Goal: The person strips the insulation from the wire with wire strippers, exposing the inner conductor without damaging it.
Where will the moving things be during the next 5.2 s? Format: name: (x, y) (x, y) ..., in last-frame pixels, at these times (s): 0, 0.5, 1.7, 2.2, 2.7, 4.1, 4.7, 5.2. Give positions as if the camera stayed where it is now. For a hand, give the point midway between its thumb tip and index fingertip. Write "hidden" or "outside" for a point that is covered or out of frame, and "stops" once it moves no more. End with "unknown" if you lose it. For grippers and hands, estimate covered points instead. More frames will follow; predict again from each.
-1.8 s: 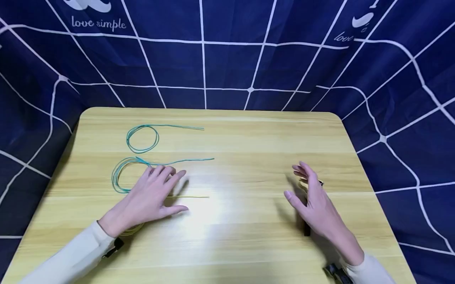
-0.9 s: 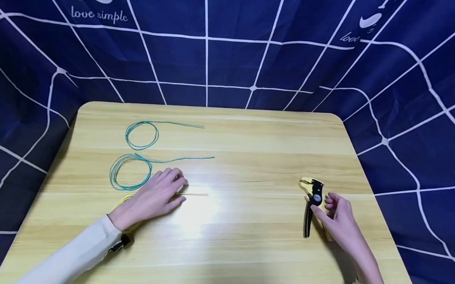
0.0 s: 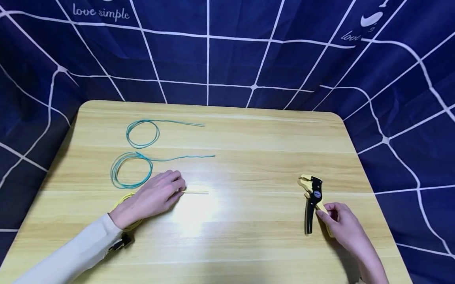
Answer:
yellow and black wire stripper: (316, 196) (319, 195) (314, 190) (301, 185) (288, 186) (237, 195) (223, 196) (216, 195)
left hand: (187, 193) (187, 193) (189, 192) (191, 191) (194, 191) (202, 193) stops
right hand: (329, 212) (331, 210) (316, 198) (307, 185) (290, 198) (243, 204) (234, 209) (228, 209)

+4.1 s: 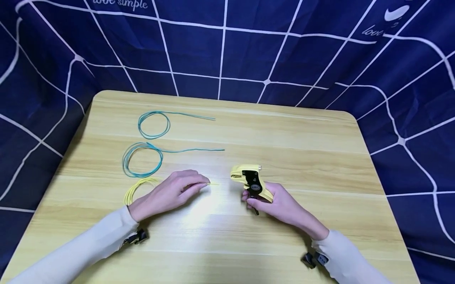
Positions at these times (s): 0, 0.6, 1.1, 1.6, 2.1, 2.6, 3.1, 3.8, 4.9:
yellow and black wire stripper: (255, 187) (241, 188) (236, 188) (234, 187) (234, 187) (234, 189) (236, 185) (238, 186) (254, 182)
right hand: (253, 200) (244, 204) (238, 204) (236, 204) (236, 204) (234, 205) (237, 203) (239, 205) (255, 186)

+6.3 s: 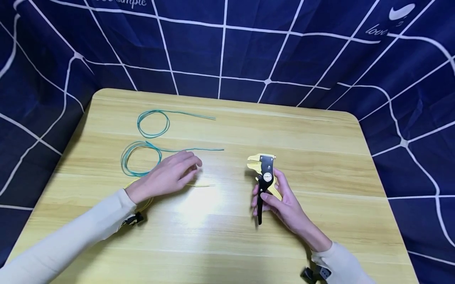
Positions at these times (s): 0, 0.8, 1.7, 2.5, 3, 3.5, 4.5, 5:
yellow and black wire stripper: (267, 178) (265, 177) (260, 173) (252, 174) (247, 173) (242, 173) (234, 171) (232, 172)
left hand: (205, 170) (201, 151) (197, 151) (206, 154) (210, 155) (213, 160) stops
right hand: (269, 182) (268, 181) (260, 180) (251, 183) (246, 183) (242, 181) (233, 181) (230, 180)

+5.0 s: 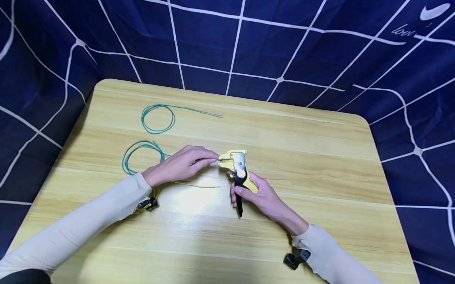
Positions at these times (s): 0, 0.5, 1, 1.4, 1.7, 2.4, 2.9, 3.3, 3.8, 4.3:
left hand: (223, 161) (224, 162) (223, 162) (224, 164) (223, 164) (220, 167) (220, 167) (220, 168) stops
right hand: (238, 182) (238, 185) (237, 186) (239, 189) (238, 190) (236, 188) (235, 187) (236, 188) stops

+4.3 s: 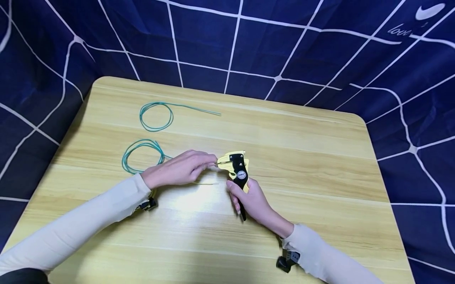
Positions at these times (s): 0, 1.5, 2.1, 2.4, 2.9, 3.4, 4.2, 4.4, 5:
yellow and black wire stripper: (241, 175) (256, 172) (260, 172) (264, 168) (263, 160) (261, 155) (260, 152) (259, 150) (248, 141)
larger coiled green wire: (143, 156) (133, 154) (132, 153) (141, 169) stops
left hand: (216, 169) (213, 165) (210, 163) (211, 147) (209, 121) (208, 109) (206, 113) (208, 113) (216, 119)
right hand: (236, 189) (257, 175) (262, 174) (265, 171) (266, 162) (264, 155) (262, 153) (257, 153) (245, 144)

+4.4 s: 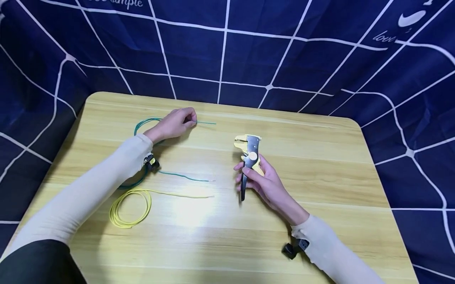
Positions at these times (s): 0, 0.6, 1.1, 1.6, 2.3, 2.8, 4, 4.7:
yellow and black wire stripper: (252, 159) (241, 150) (234, 147) (229, 144) (225, 143) stops
smaller coiled green wire: (149, 128) (147, 129) (147, 131) (145, 131) stops
left hand: (201, 123) (209, 128) (210, 130) (208, 129) (209, 130) (210, 129) (208, 132) (206, 133)
right hand: (250, 161) (238, 153) (231, 151) (227, 146) (221, 151) stops

